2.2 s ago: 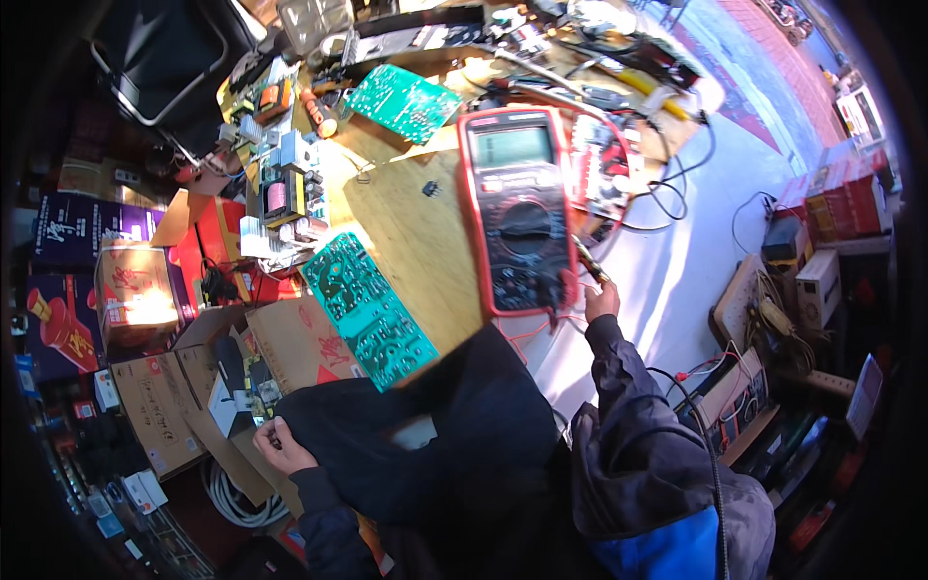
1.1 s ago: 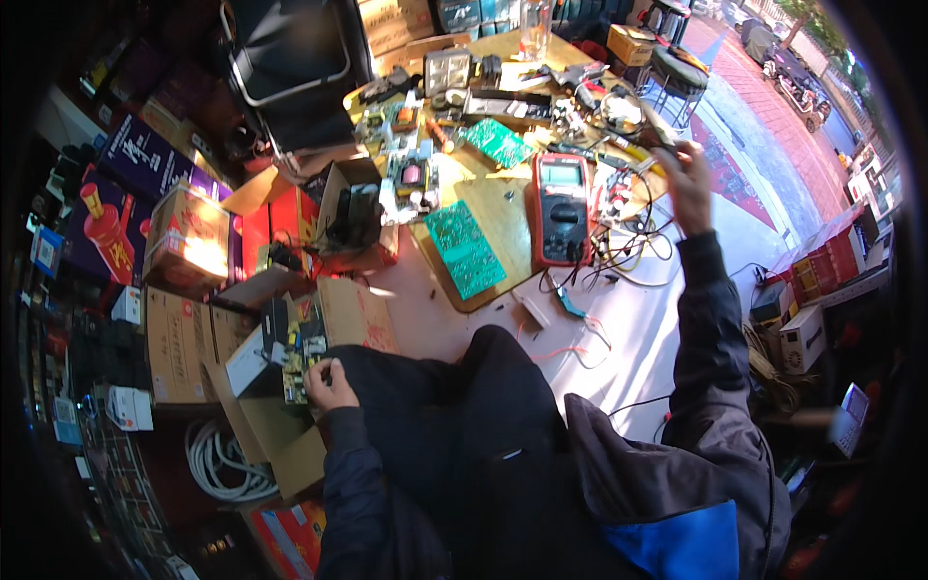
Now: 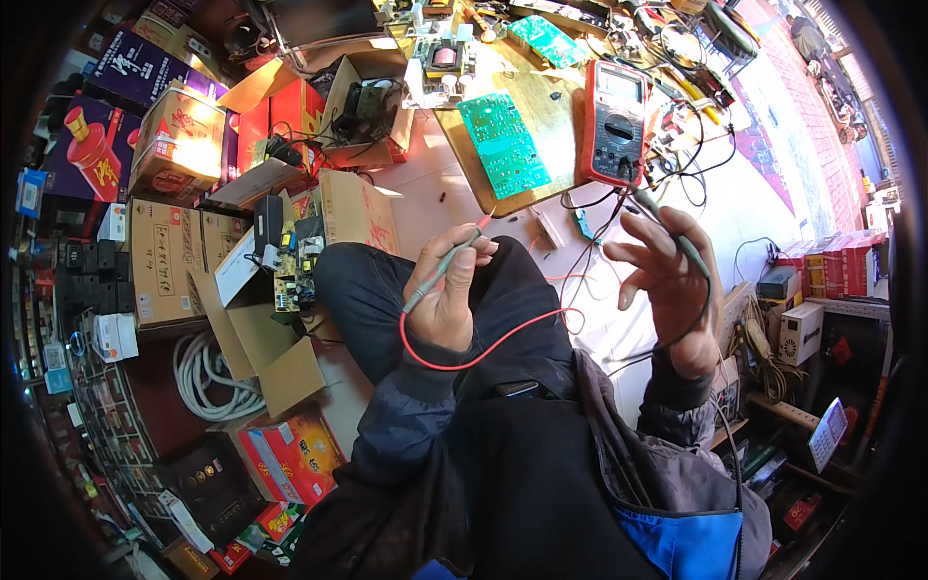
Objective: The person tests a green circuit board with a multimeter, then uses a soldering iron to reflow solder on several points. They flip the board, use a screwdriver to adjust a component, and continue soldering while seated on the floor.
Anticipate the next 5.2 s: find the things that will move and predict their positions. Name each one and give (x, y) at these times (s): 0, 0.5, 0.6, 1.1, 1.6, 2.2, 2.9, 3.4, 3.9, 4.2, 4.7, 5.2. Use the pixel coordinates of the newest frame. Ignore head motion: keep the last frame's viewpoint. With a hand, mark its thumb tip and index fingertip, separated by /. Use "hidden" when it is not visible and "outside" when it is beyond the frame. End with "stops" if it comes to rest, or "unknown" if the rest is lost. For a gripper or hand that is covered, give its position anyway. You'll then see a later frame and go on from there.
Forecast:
red-tipped multimeter probe: (447, 264) (464, 258) (466, 256) stops
black-tipped multimeter probe: (673, 232) (648, 231) (642, 234) (620, 248) (588, 248) (585, 243) stops
left hand: (465, 253)/(470, 231) (491, 242)/(480, 227) (495, 240)/(484, 226) stops
right hand: (680, 333)/(664, 201) (658, 256)/(640, 222) (658, 248)/(639, 223) (611, 243)/(628, 237) (573, 243)/(572, 226) (568, 243)/(569, 226) (565, 242)/(566, 224) stops

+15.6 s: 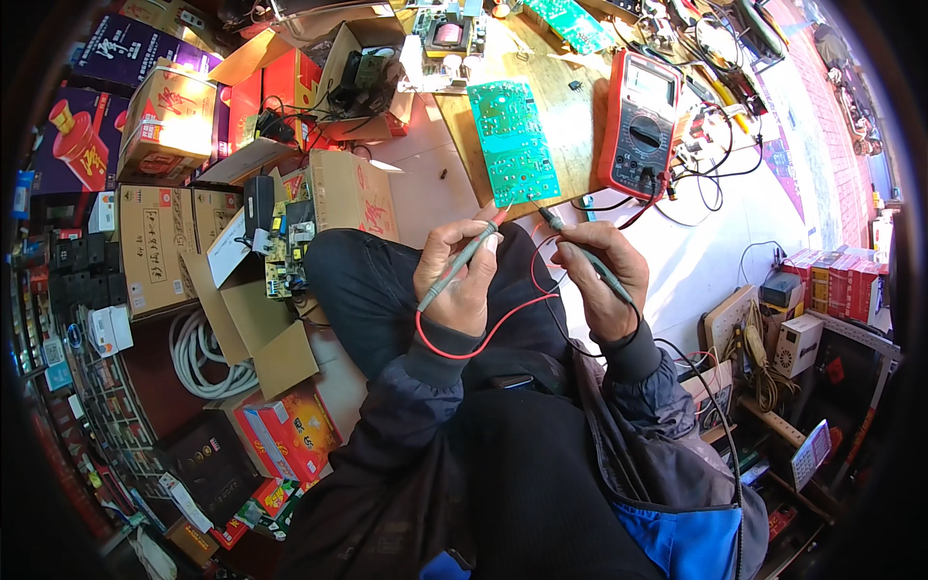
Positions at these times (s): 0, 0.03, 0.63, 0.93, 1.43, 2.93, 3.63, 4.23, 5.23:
green circuit board: (513, 144) (513, 144) (513, 144) (513, 144) (513, 144) (520, 161) (531, 207) (529, 218) (527, 146)
red-tipped multimeter probe: (461, 260) (461, 259) (450, 268) (497, 320) (581, 278) (599, 153) (600, 277) (592, 287) (590, 215)
black-tipped multimeter probe: (586, 255) (586, 255) (609, 258) (586, 292) (622, 296) (612, 169) (602, 258) (594, 281) (591, 216)
left hand: (493, 242)/(483, 227) (493, 243)/(483, 227) (482, 249)/(473, 232) (516, 297)/(517, 276) (520, 310)/(545, 270) (502, 157)/(494, 137) (518, 254)/(509, 221) (513, 276)/(497, 230) (508, 210)/(494, 160)
right hand: (567, 251)/(566, 235) (567, 251)/(566, 235) (588, 247)/(584, 230) (553, 307)/(557, 265) (588, 298)/(603, 253) (576, 157)/(573, 148) (568, 263)/(576, 253) (562, 286)/(565, 277) (557, 213)/(566, 202)

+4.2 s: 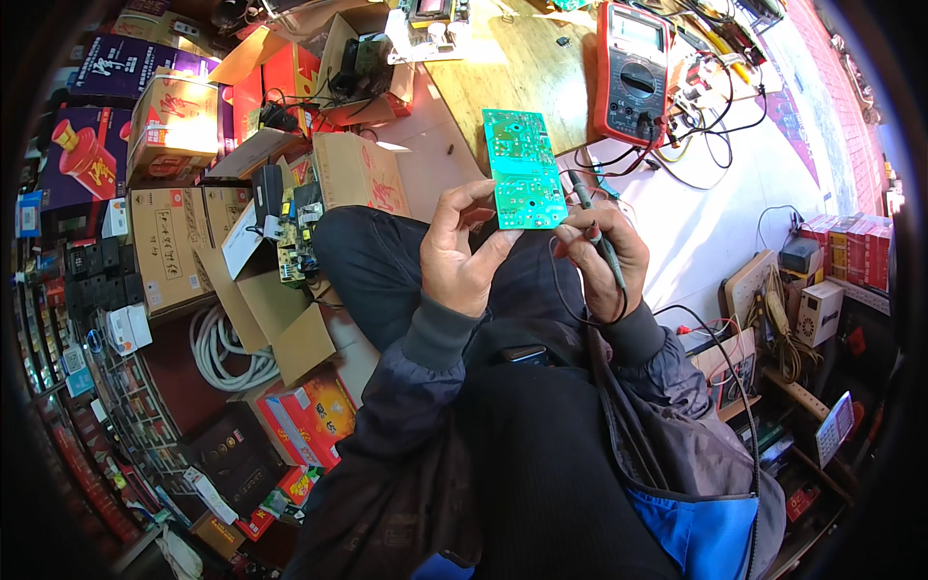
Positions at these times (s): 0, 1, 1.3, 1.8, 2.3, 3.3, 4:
green circuit board: (523, 170) (516, 100) (509, 93) stops
red-tipped multimeter probe: (597, 239) (589, 166) (583, 150) (579, 233) (483, 245) (395, 238) (403, 262)
black-tipped multimeter probe: (599, 232) (591, 166) (588, 154) (590, 230) (502, 233) (389, 244) (396, 267)
left hand: (515, 232)/(495, 187) (504, 166)/(486, 119) (499, 160)/(483, 117) (530, 241)/(523, 201) (450, 221)/(500, 213) (402, 212)/(406, 258) (408, 264)/(423, 276)
right hand: (567, 240)/(568, 230) (556, 167)/(563, 154) (557, 156)/(561, 144) (565, 231)/(569, 176) (504, 281)/(487, 220) (627, 203)/(629, 199) (620, 219)/(622, 222)

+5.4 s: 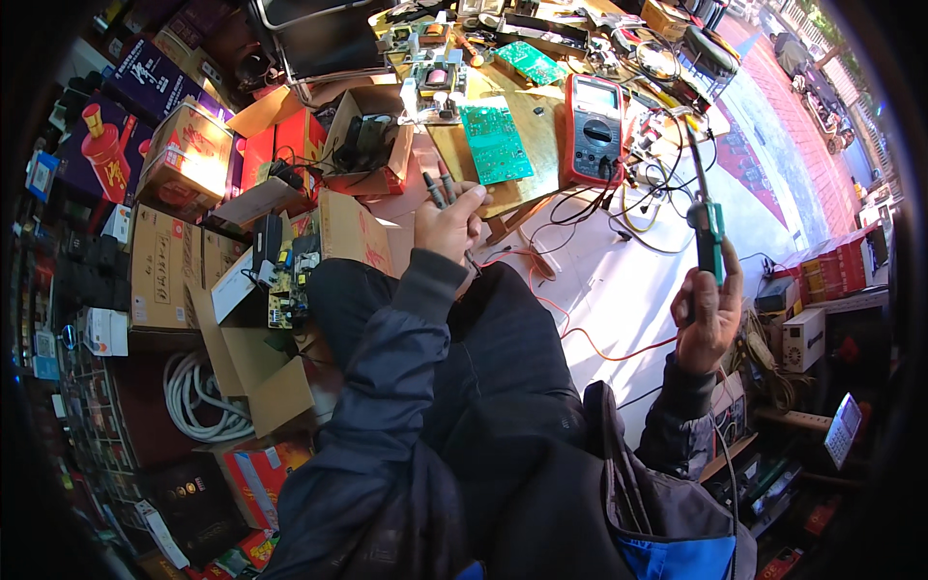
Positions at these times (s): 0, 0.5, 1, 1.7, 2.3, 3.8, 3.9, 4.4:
red-tipped multimeter probe: (451, 197) (464, 189) (465, 190) (473, 189) (471, 186) hidden (459, 183) (459, 183)
black-tipped multimeter probe: (436, 197) (452, 190) (452, 192) (459, 192) (454, 190) hidden (449, 189) (449, 189)
green-handled soldering iron: (706, 225) (671, 192) (670, 171) (604, 219) (626, 231) (559, 217) stops
right hand: (704, 273)/(720, 238) (703, 264)/(693, 209) (639, 242)/(686, 193) (621, 243)/(639, 220) (647, 254)/(660, 229) (568, 242)/(578, 216) (567, 243)/(578, 216) (568, 239)/(584, 212)

